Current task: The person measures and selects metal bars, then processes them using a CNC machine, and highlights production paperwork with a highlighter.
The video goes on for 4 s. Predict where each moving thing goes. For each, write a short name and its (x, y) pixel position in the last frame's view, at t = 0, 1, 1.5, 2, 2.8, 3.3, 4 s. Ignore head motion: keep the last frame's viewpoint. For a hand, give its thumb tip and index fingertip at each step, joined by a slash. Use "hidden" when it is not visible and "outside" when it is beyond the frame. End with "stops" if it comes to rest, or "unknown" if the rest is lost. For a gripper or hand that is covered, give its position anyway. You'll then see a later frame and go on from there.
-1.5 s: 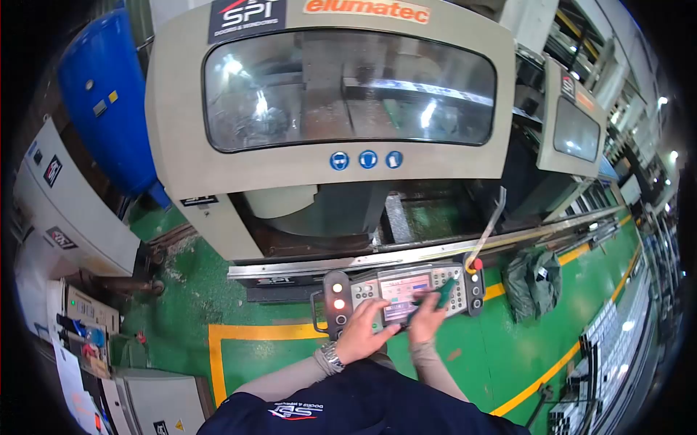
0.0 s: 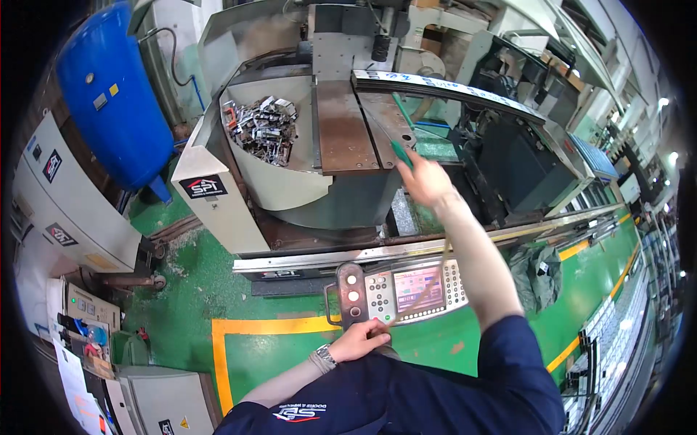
green air blow gun: (401, 152) (464, 133) (577, 219) (576, 174) (576, 179) (539, 181) (403, 121)
tan air hose: (444, 261) (498, 247) (532, 331) (559, 273) (562, 258) (569, 266) (441, 237)
left hand: (387, 339)/(388, 330) (359, 338)/(358, 336) (415, 335)/(414, 333) (499, 298)/(498, 296) (516, 282)/(513, 282) (514, 301)/(510, 301) (427, 303)/(423, 285)
right hand: (402, 163)/(408, 154) (459, 143)/(462, 131) (574, 225)/(578, 222) (575, 178)/(578, 178) (576, 183)/(578, 183) (544, 193)/(539, 184) (404, 130)/(409, 121)

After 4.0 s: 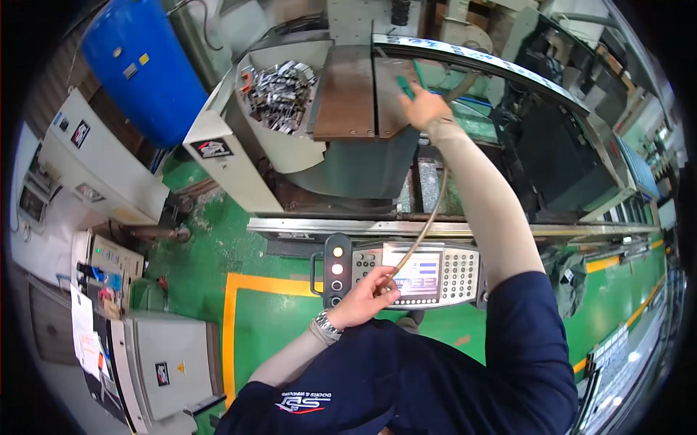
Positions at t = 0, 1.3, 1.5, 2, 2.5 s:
green air blow gun: (404, 86) (320, 144) (310, 247) (313, 286) hidden
tan air hose: (428, 223) (354, 251) (314, 316) hidden hidden
left hand: (396, 295)/(399, 273) (343, 297)/(346, 281) (324, 279)/(320, 261) (317, 302)/(308, 296) (466, 321)/(459, 324)
right hand: (403, 96)/(414, 87) (310, 169)/(329, 133) (306, 260)/(314, 230) (368, 308)/(368, 297) (513, 315)/(516, 303)

